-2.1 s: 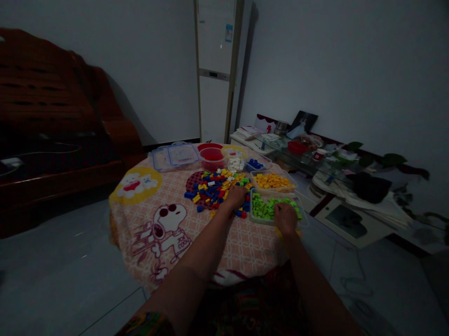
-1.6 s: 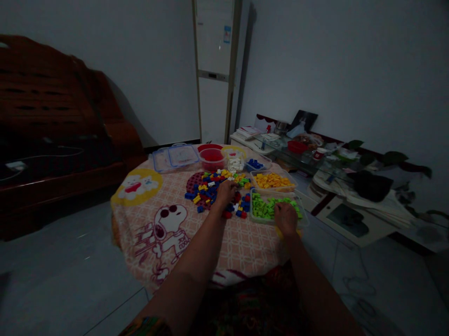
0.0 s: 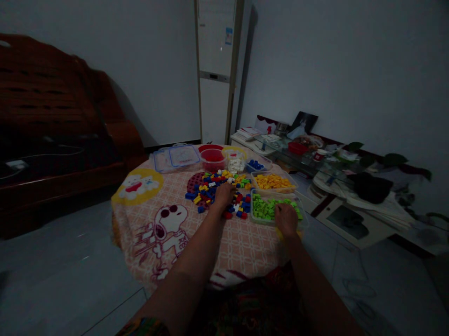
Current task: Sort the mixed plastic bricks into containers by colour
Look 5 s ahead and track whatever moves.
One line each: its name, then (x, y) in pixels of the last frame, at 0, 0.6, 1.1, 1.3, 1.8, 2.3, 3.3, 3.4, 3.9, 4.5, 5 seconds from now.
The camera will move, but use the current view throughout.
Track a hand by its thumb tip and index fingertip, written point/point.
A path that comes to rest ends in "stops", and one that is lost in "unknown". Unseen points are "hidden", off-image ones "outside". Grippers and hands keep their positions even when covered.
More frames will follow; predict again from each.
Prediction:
clear tub of green bricks: (277, 209) (277, 209) (277, 209) (277, 209) (277, 209) (277, 209) (277, 209) (277, 209) (281, 208) (288, 205) (285, 207)
left hand: (232, 191)/(236, 190) (234, 189)/(236, 188) (252, 195)/(256, 190) (248, 192)/(252, 189) (246, 191)/(247, 188) (249, 192)/(246, 194) (253, 192)/(255, 194) (246, 188)/(249, 189) (234, 184)/(236, 186) (229, 181)/(230, 183) (205, 176)/(207, 176)
right hand: (278, 207)/(276, 212) (278, 207)/(276, 212) (278, 207)/(276, 212) (278, 207)/(275, 212) (278, 207)/(276, 211) (278, 207)/(276, 212) (279, 207)/(276, 212) (278, 205)/(275, 210) (252, 211)/(250, 201) (264, 211)/(257, 206) (235, 225)/(239, 206)

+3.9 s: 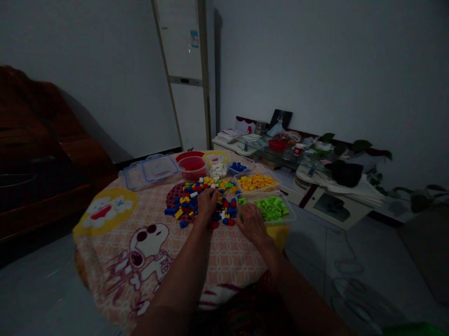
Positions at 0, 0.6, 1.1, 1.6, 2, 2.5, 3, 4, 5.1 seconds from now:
pile of mixed plastic bricks: (202, 201) (202, 201) (202, 201) (203, 199) (202, 192) (206, 186) (205, 178) stops
left hand: (217, 191)/(219, 193) (211, 190)/(213, 190) (184, 188)/(187, 188) (178, 190)/(181, 190) (161, 193)/(163, 193) (174, 191)/(176, 191) (182, 189)/(184, 189) (188, 206)/(192, 201) (228, 181)/(230, 177)
right hand: (238, 216)/(235, 207) (251, 214)/(243, 211) (223, 234)/(225, 213) (215, 195)/(214, 188) (191, 231)/(185, 226) (213, 201)/(209, 200) (212, 203)/(208, 204) (209, 207)/(208, 212) (225, 200)/(223, 206)

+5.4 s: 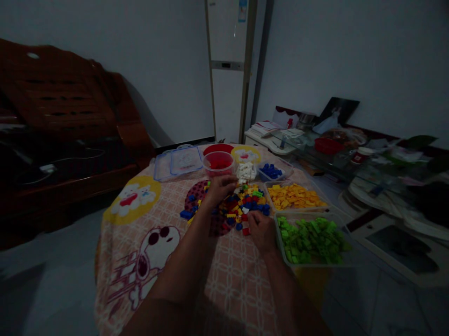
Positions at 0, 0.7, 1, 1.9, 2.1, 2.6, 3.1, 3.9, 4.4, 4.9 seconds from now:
left hand: (237, 186)/(238, 182) (239, 199)/(241, 198) (258, 195)/(258, 189) (238, 194)/(240, 191) (237, 194)/(239, 193) (237, 194)/(239, 192) (246, 205)/(250, 206) (251, 215)/(257, 215) (245, 209)/(251, 208) (250, 214)/(253, 214)
right hand: (249, 214)/(246, 221) (251, 213)/(247, 218) (251, 213)/(247, 218) (250, 215)/(245, 219) (264, 214)/(258, 215) (294, 205)/(287, 199) (288, 214)/(280, 209) (312, 213)/(306, 210) (304, 205)/(299, 199) (300, 214)/(294, 211)

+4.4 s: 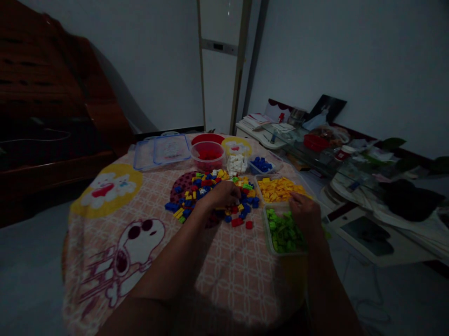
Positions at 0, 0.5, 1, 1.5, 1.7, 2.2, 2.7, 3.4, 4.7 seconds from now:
left hand: (234, 202)/(240, 201) (239, 207)/(242, 207) (260, 195)/(263, 183) (227, 182)/(229, 180) (224, 193)/(228, 191) (220, 190)/(223, 191) (222, 197)/(227, 198) (233, 192)/(236, 191) (226, 204)/(228, 202)
right hand: (291, 199)/(287, 193) (288, 207)/(281, 204) (286, 207)/(280, 205) (280, 208)/(277, 200) stops

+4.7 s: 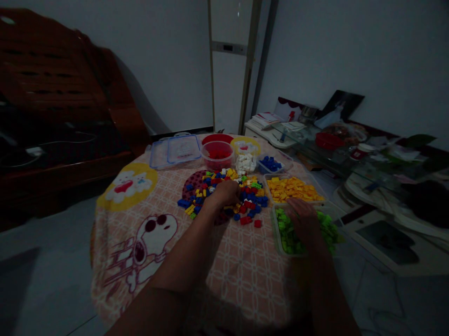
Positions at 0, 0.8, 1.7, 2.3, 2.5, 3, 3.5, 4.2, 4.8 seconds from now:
pile of mixed plastic bricks: (224, 195) (224, 195) (224, 195) (224, 195) (224, 195) (224, 195) (226, 197) (236, 197) (239, 195)
left hand: (235, 202)/(236, 200) (253, 188)/(255, 186) (235, 211)/(238, 206) (240, 193)/(242, 194) (244, 189)/(246, 189) (259, 188)/(263, 176) (200, 191)/(197, 177) (221, 200)/(220, 182) (222, 212)/(221, 191)

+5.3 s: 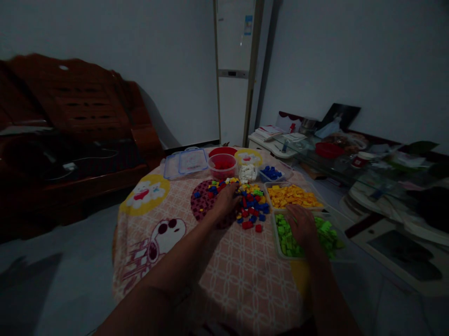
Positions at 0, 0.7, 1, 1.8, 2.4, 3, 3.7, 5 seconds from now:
left hand: (239, 199)/(240, 189) (210, 209)/(210, 209) (255, 195)/(255, 195) (228, 207)/(230, 206) (263, 199)/(265, 200) (235, 192)/(237, 194) (235, 210)/(235, 208) (233, 214)/(234, 212)

